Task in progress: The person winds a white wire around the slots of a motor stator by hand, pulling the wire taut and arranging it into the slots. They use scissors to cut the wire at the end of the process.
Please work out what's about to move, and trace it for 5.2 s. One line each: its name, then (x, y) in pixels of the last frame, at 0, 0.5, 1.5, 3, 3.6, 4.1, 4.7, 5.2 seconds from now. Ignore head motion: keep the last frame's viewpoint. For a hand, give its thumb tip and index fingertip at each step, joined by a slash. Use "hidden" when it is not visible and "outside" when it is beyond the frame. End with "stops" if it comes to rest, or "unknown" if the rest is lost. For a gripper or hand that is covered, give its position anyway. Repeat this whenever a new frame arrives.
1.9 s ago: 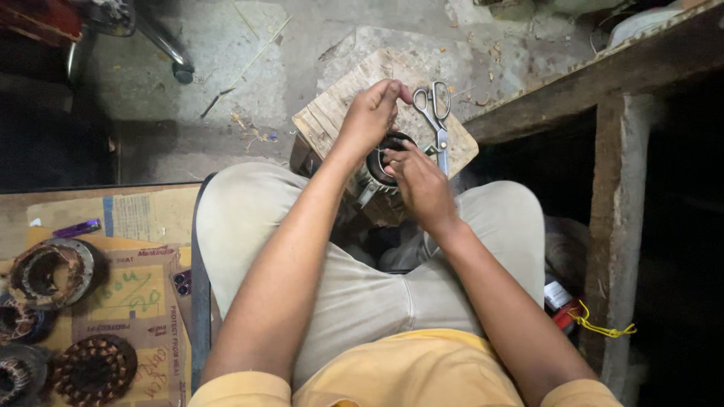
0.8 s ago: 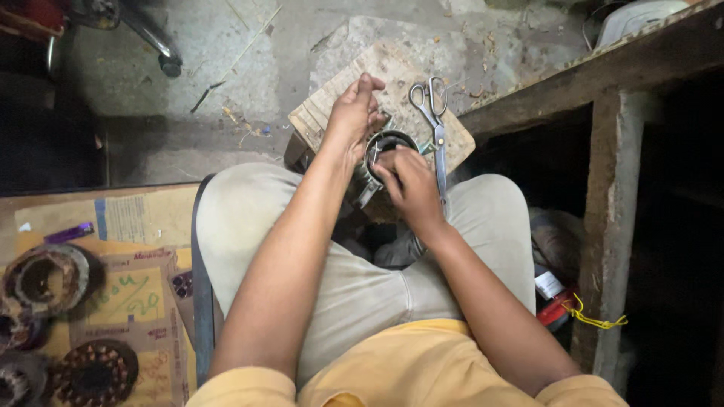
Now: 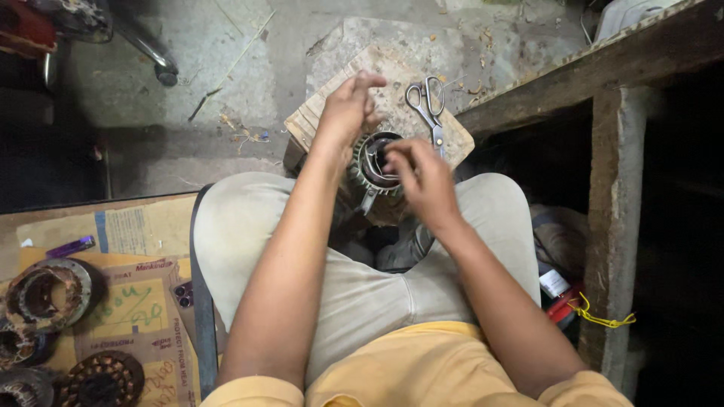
thin white wire: (374, 162) (380, 154) (380, 147) (376, 160) (373, 167) (374, 166) (371, 165) (375, 158)
left hand: (362, 75)/(381, 84) (386, 110)/(370, 67) (379, 136)/(371, 118) (379, 131)/(365, 127) (374, 129)/(369, 123) (372, 131)/(374, 126) (367, 126)/(373, 121) (372, 111)/(373, 118)
right hand: (391, 157)/(390, 150) (386, 117)/(387, 112) (376, 46)/(378, 80) (380, 160)/(390, 159) (388, 172)/(378, 159) (387, 172)/(378, 163) (387, 173)/(377, 162) (386, 169)/(396, 167)

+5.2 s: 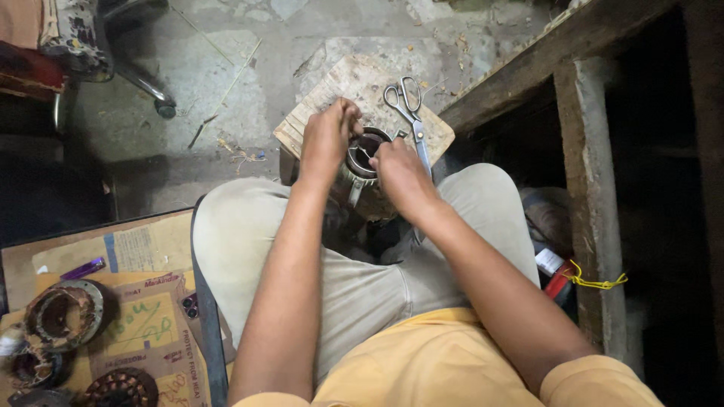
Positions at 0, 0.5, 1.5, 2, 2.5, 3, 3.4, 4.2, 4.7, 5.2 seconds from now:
left hand: (352, 107)/(354, 114) (350, 101)/(360, 102) (345, 98)/(358, 100) (349, 97)/(360, 100) (335, 97)/(349, 99) (324, 85)/(342, 90) (327, 79)/(343, 100) (322, 80)/(324, 106) (365, 88)/(356, 107) (356, 76)/(355, 103)
right hand: (372, 162)/(381, 158) (377, 129)/(367, 136) (376, 147)/(375, 145) (362, 164)/(370, 166) (361, 164)/(360, 154) (380, 146)/(371, 146) (378, 124)/(373, 135) (371, 137)/(369, 140) (362, 157)/(367, 157) (396, 128)/(388, 131)

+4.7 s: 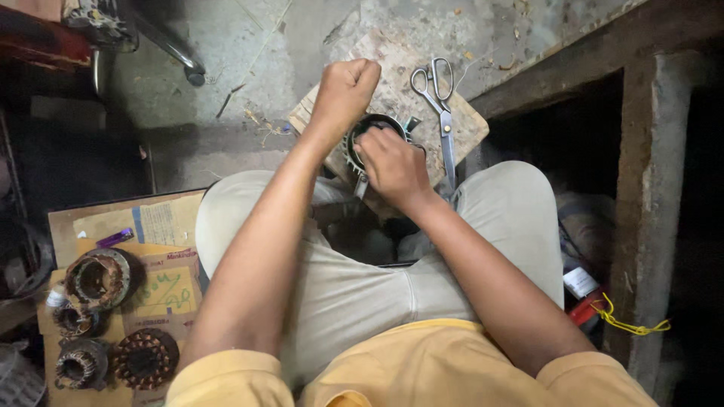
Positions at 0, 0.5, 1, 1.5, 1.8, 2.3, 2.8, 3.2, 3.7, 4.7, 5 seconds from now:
thin white wire: (354, 138) (362, 134) (360, 134) (352, 139) (352, 136) (349, 133) (342, 138) (334, 138) (347, 135) (358, 134) (347, 132)
left hand: (371, 67)/(361, 88) (360, 53)/(359, 84) (372, 49)/(375, 67) (369, 48)/(375, 66) (364, 37)/(374, 56) (343, 22)/(355, 58) (310, 42)/(310, 63) (323, 35)/(318, 58) (335, 49)/(338, 71) (349, 108)/(343, 98) (349, 107)/(341, 100)
right hand: (359, 151)/(365, 150) (391, 123)/(385, 124) (366, 128)/(387, 112) (376, 155)/(360, 139) (366, 148)/(370, 145) (372, 152)/(370, 149) (362, 151)/(357, 148) (355, 151)/(356, 145) (354, 151)/(369, 153) (365, 154)/(387, 161) (348, 161)/(349, 153)

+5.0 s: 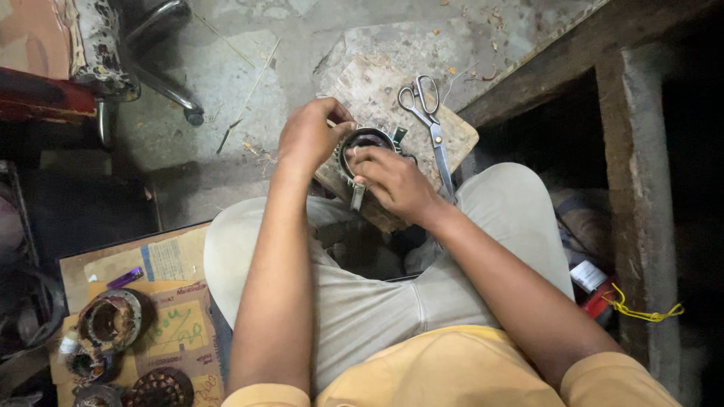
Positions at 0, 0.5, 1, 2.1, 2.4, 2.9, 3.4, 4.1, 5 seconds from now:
thin white wire: (352, 150) (357, 138) (363, 144) (353, 155) (352, 160) (354, 158) (351, 156) (355, 156) (414, 120)
left hand: (351, 127)/(343, 121) (356, 135)/(349, 127) (356, 130)/(346, 124) (354, 126)/(347, 120) (350, 130)/(346, 121) (349, 137)/(347, 123) (347, 128)/(342, 121) (341, 127)/(347, 124) (392, 135)/(393, 125)
right hand: (357, 176)/(357, 169) (364, 149)/(368, 153) (390, 140)/(389, 149) (363, 163)/(362, 149) (371, 169)/(356, 155) (364, 164)/(369, 157) (370, 167)/(370, 159) (418, 228)/(387, 193) (443, 135)/(430, 123)

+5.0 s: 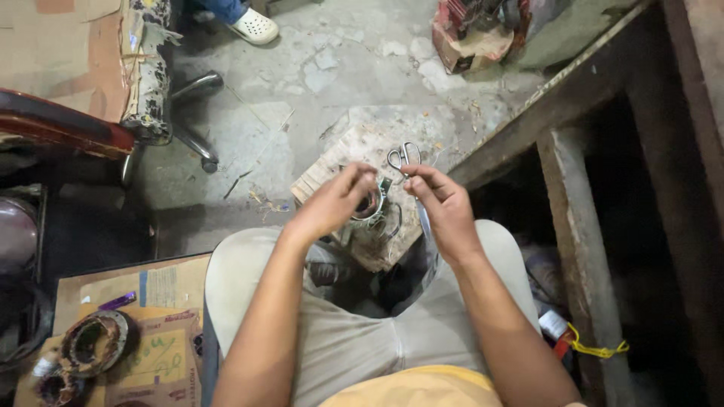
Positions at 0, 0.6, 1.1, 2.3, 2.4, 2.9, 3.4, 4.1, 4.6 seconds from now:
large steel scissors: (414, 187) (414, 187) (414, 187) (403, 179) (404, 175) (462, 128) (428, 203) (453, 204) (423, 227)
thin white wire: (391, 170) (398, 175) (397, 155) hidden hidden hidden (374, 142) stops
left hand: (372, 180)/(374, 173) (384, 171)/(384, 163) (389, 154)/(375, 134) (376, 155)/(374, 132) (378, 150)/(376, 128) (373, 141)/(370, 121) (368, 144)/(366, 114) (373, 150)/(372, 118) (375, 152)/(375, 121)
right hand: (414, 183)/(404, 172) (416, 183)/(415, 175) (402, 182)/(436, 145) (394, 189)/(411, 172) (401, 182)/(408, 169) (478, 121)/(468, 113) (428, 185)/(402, 181) (486, 232)/(430, 193) (413, 245)/(389, 248)

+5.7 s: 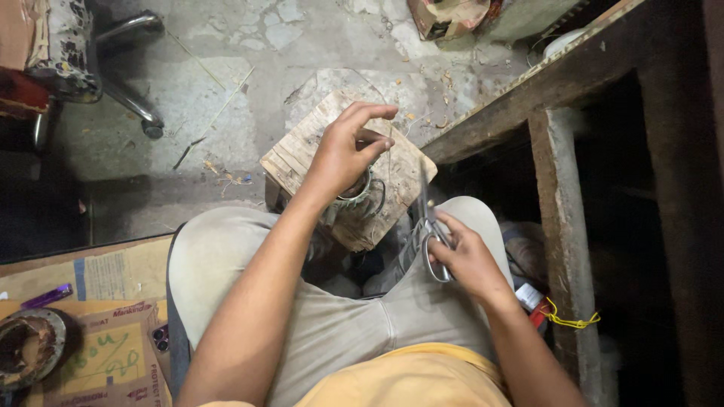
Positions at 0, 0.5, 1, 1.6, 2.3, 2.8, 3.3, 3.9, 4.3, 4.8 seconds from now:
large steel scissors: (428, 217) (431, 225) (420, 209) (406, 215) (398, 219) (388, 189) (386, 189) (388, 187) (394, 186) (401, 183)
thin white wire: (390, 136) (388, 134) (387, 129) (373, 113) (376, 114) (385, 128) (387, 129) (390, 125) (394, 129) (397, 131)
left hand: (391, 145)/(396, 109) (387, 141)/(390, 104) (383, 137)/(381, 97) (370, 123)/(360, 76) (372, 119)/(362, 73) (379, 131)/(376, 88) (373, 118)/(374, 96) (383, 118)/(389, 108) (387, 127)/(386, 131) (392, 132)/(389, 133)
right hand: (426, 242)/(427, 211) (435, 250)/(425, 223) (420, 251)/(409, 228) (452, 264)/(411, 231) (467, 261)/(380, 232) (438, 228)/(372, 198) (426, 236)/(371, 195) (426, 232)/(373, 193) (434, 230)/(379, 190) (458, 221)/(382, 194)

